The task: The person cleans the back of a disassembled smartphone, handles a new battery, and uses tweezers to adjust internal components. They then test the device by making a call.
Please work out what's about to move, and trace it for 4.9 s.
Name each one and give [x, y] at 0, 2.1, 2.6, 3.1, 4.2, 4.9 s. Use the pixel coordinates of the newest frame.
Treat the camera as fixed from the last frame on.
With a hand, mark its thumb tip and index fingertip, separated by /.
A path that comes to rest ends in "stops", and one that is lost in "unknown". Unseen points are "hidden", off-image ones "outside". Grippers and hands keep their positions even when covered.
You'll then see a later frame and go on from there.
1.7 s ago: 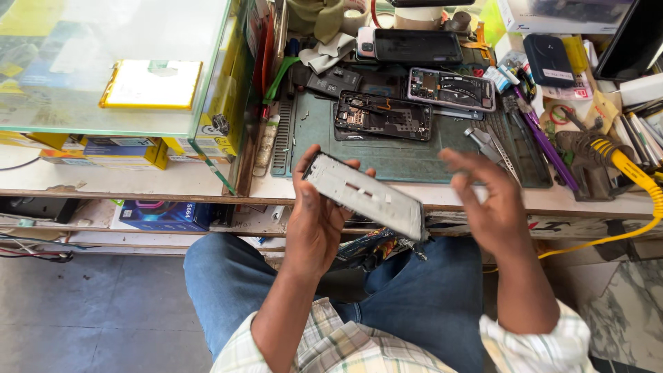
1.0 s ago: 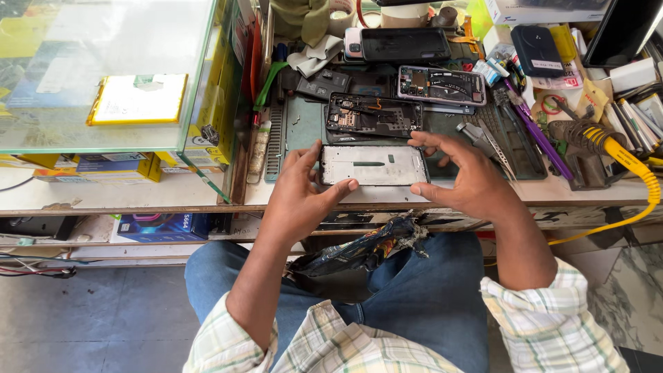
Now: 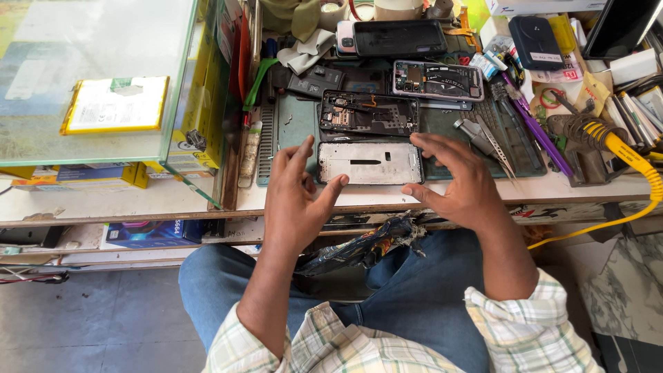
smartphone in black case: hidden hidden [373, 128] [377, 181] [388, 245] [401, 220]
left hand: [347, 179]/[309, 136] [345, 158]/[319, 127] [387, 200]/[322, 115] [408, 229]/[370, 168] [351, 239]/[403, 229] [307, 194]/[369, 200]

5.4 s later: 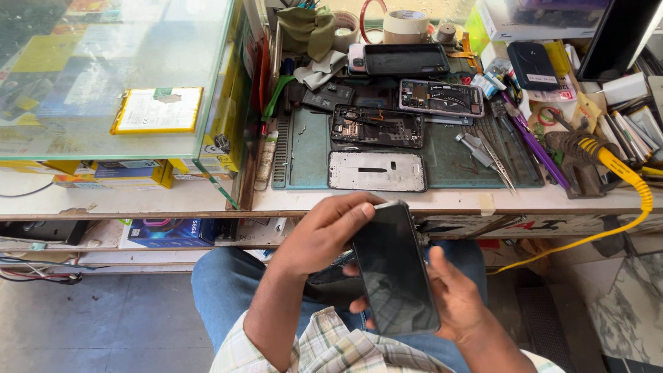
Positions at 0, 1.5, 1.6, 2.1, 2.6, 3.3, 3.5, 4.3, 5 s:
smartphone in black case: [394, 269] [393, 271] [393, 269] [393, 263] [389, 264] [372, 244] [374, 245] [380, 247] [388, 247]
left hand: [371, 206]/[390, 208] [365, 201]/[394, 208] [360, 197]/[391, 207] [357, 204]/[378, 206] [355, 203]/[372, 200] [334, 192]/[346, 186] [333, 193]/[347, 187] [343, 201]/[363, 185] [349, 217]/[377, 186]
right hand: [441, 248]/[370, 249] [430, 255]/[366, 257] [431, 253]/[367, 255] [428, 241]/[370, 243] [423, 242]/[369, 241] [392, 276]/[371, 240] [409, 269]/[374, 236] [406, 254]/[375, 241] [395, 262]/[384, 251]

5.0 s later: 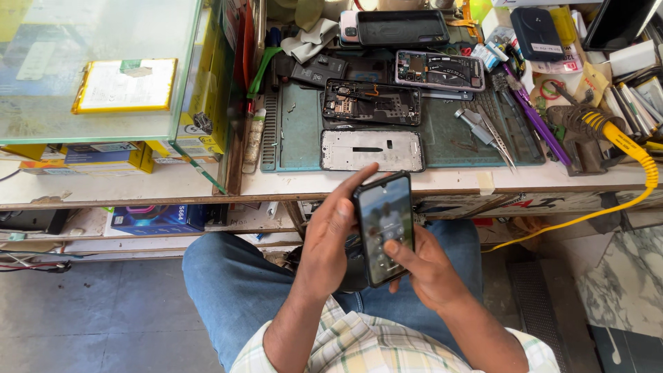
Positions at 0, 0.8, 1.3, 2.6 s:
left hand: [343, 199]/[373, 165] [333, 192]/[365, 164] [319, 184]/[351, 158] [322, 187]/[349, 159]
right hand: [391, 244]/[380, 233] [384, 248]/[378, 231] [403, 246]/[375, 222] [404, 250]/[379, 221]

